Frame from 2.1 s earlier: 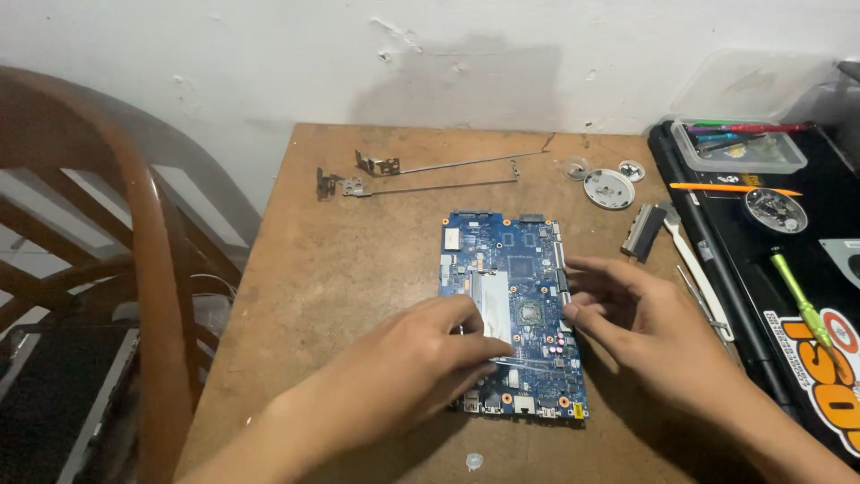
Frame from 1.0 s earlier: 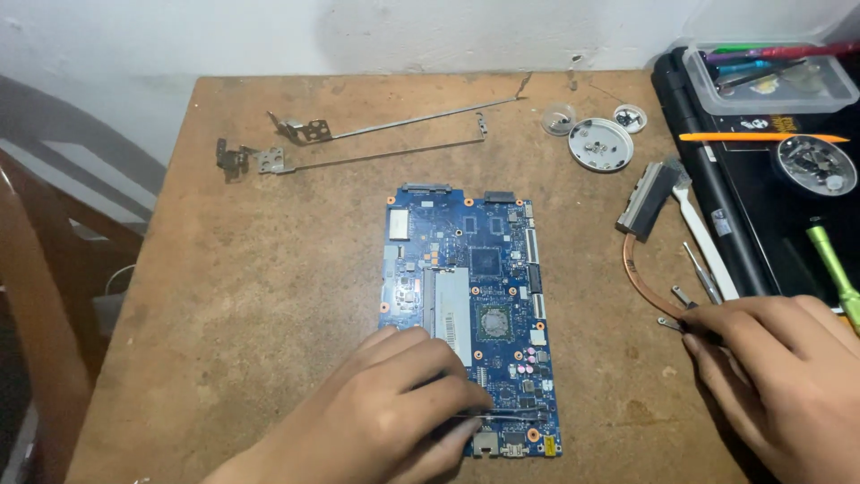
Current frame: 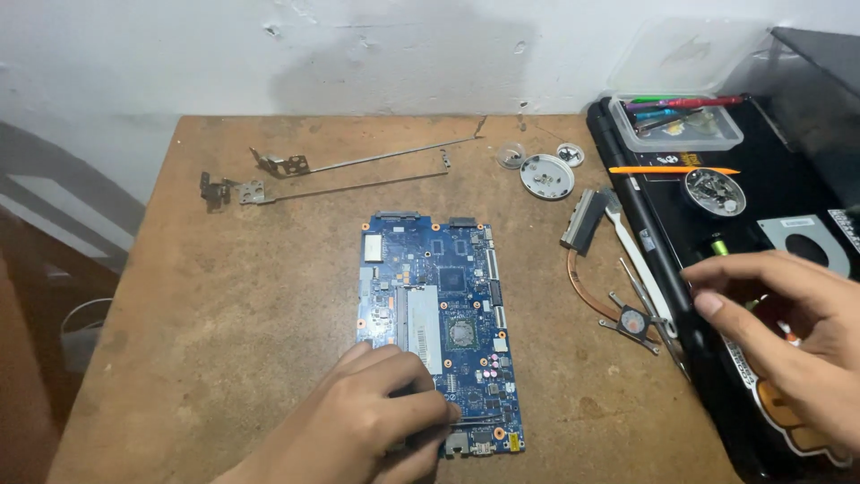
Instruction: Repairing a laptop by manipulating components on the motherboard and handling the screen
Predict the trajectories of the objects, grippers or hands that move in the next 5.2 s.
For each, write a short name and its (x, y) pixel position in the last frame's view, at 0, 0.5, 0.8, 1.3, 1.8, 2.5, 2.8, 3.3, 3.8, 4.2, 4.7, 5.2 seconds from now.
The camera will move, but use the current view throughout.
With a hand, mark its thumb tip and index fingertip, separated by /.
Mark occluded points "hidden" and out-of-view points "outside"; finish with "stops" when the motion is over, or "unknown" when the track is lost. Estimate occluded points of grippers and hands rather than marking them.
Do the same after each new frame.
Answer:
metal tweezers: (454, 422) (449, 425) (444, 426) (446, 425) (445, 426) (445, 426) (442, 428) (438, 430) (438, 433) (441, 430) (450, 419) (451, 421)
double-ended metal spudger: (652, 313) (652, 313) (652, 313) (652, 313) (652, 313) (649, 331) (654, 328) (634, 310) (644, 292) (631, 359) (593, 415) (588, 405)
left hand: (436, 433)/(446, 424) (436, 436)/(439, 421) (434, 439)/(437, 427) (440, 441)/(438, 425) (438, 441)/(441, 425) (439, 441)/(442, 425) (440, 438)/(428, 425) (437, 444)/(426, 431) (431, 448)/(433, 438) (436, 441)/(440, 431) (444, 433)/(446, 420) (439, 434)/(444, 422)
right hand: (704, 296)/(684, 278) (735, 261)/(700, 289) (696, 219)/(716, 281) (631, 273)/(659, 276) (658, 294)/(661, 279) (643, 280)/(644, 252) (639, 272)/(624, 233) (633, 297)/(626, 248) (638, 253)/(639, 205) (616, 381)/(602, 359) (548, 434)/(544, 416) (554, 434)/(540, 409)

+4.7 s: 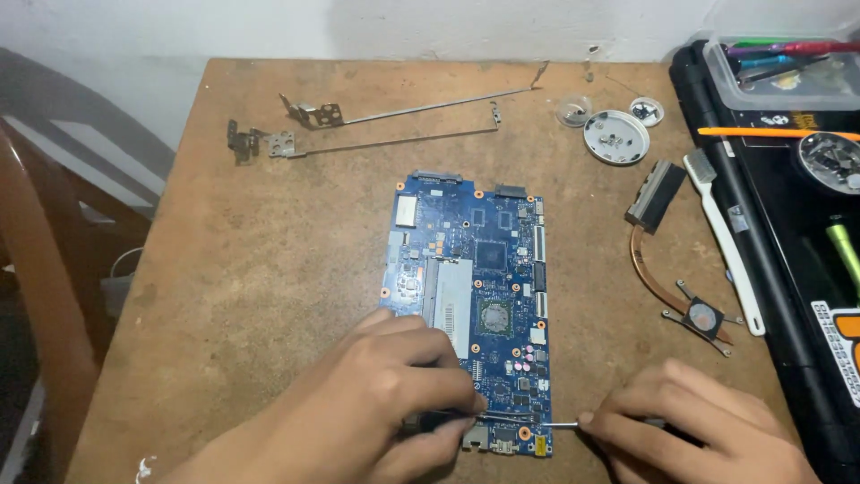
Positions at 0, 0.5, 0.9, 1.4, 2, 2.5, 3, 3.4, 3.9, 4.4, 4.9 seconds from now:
double-ended metal spudger: (645, 425) (645, 425) (624, 420) (682, 459) (812, 365) (671, 394) (626, 386) (594, 354) stops
right hand: (589, 440)/(585, 420) (597, 443)/(583, 413) (598, 433)/(584, 415) (720, 456)/(671, 417) (763, 384)/(726, 290) (616, 383)/(617, 274) (600, 382)/(595, 368) (585, 366)/(586, 357) (588, 362)/(591, 351) stops

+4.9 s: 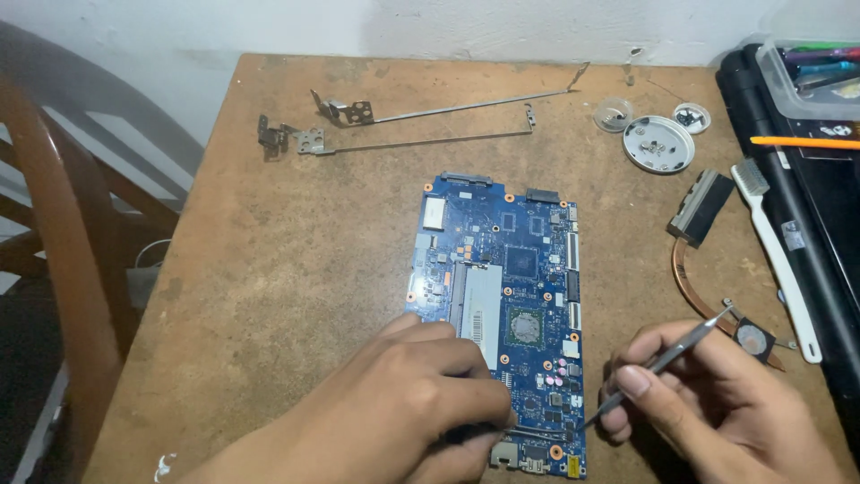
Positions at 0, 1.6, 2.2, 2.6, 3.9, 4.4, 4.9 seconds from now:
double-ended metal spudger: (650, 372) hidden (655, 406) (656, 402) (699, 396) (692, 397) (686, 397)
left hand: (500, 440)/(497, 424) (457, 361)/(430, 405) (498, 375)/(464, 419) (491, 388)/(470, 412) (504, 407)/(489, 424) (489, 380)/(450, 419) (500, 399)/(469, 416)

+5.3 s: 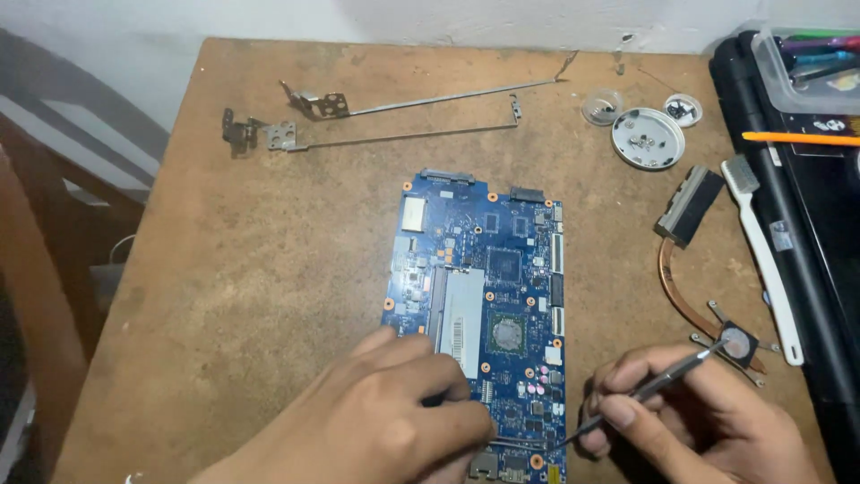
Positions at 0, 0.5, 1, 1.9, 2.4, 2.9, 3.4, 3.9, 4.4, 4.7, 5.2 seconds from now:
metal tweezers: (493, 442) (488, 446) (490, 445) (491, 445) (492, 444) (490, 446) (492, 444) (490, 445) (472, 477) (483, 472) (483, 464)
double-ended metal spudger: (640, 395) (631, 392) (634, 387) (639, 390) (633, 385) (643, 414) (646, 409) (644, 411) (662, 409) (651, 418) (646, 411)
left hand: (483, 448)/(464, 436) (472, 453)/(462, 440) (474, 451)/(464, 441) (477, 449)/(465, 438) (480, 449)/(465, 437) (476, 449)/(461, 439) (476, 445)/(459, 438) (476, 445)/(458, 439) (462, 470)/(463, 454) (474, 471)/(458, 457) (471, 467)/(451, 461)
right hand: (607, 408)/(611, 390) (607, 404)/(609, 381) (606, 401)/(608, 380) (602, 397)/(607, 381) (604, 393)/(608, 377) (594, 415)/(599, 402) (597, 419)/(604, 402) (597, 422)/(602, 408) (625, 417)/(635, 405) (609, 437)/(615, 419) (604, 432)/(608, 418)

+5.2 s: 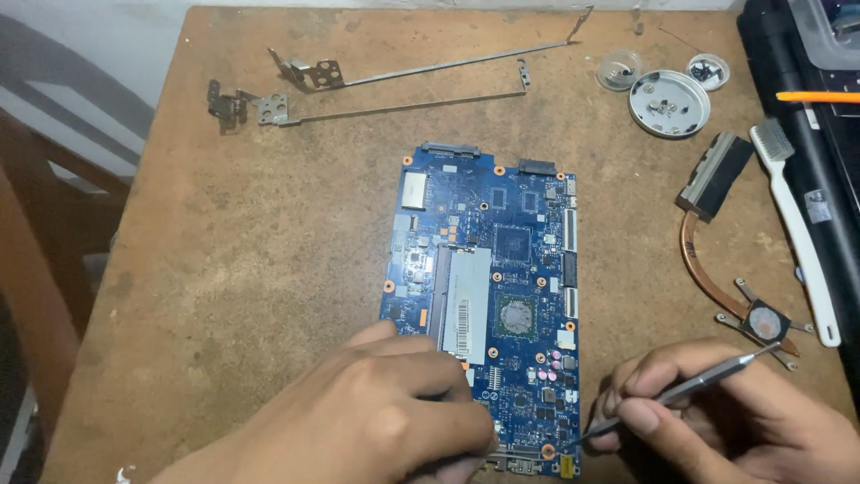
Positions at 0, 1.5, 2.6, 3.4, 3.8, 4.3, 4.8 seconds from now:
double-ended metal spudger: (669, 397) (669, 398) (667, 403) (670, 405) (671, 404) (679, 396) (687, 405)

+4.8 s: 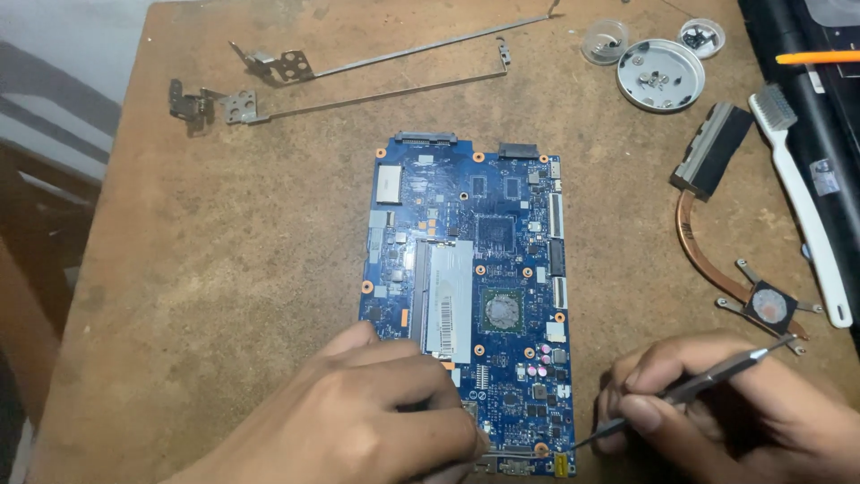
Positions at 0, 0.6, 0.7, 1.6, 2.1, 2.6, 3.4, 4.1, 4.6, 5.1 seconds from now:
double-ended metal spudger: (683, 394) (688, 392) (685, 399) (683, 401) (693, 397) (704, 410) (688, 413) (696, 405) (699, 416) (698, 412)
left hand: (475, 463)/(448, 457) (479, 459)/(437, 454) (484, 465)/(419, 461) (461, 470)/(450, 456) (468, 461)/(449, 454) (472, 466)/(439, 455) (470, 459)/(433, 456) (451, 462)/(447, 445) (451, 461)/(442, 447) (460, 461)/(437, 449)
right hand: (634, 413)/(635, 397) (620, 412)/(637, 395) (621, 411)/(637, 393) (638, 414)/(641, 395) (642, 409)/(651, 387) (633, 428)/(643, 414) (640, 426)/(641, 405) (645, 417)/(642, 402) (639, 432)/(639, 413) (640, 420)/(637, 408)

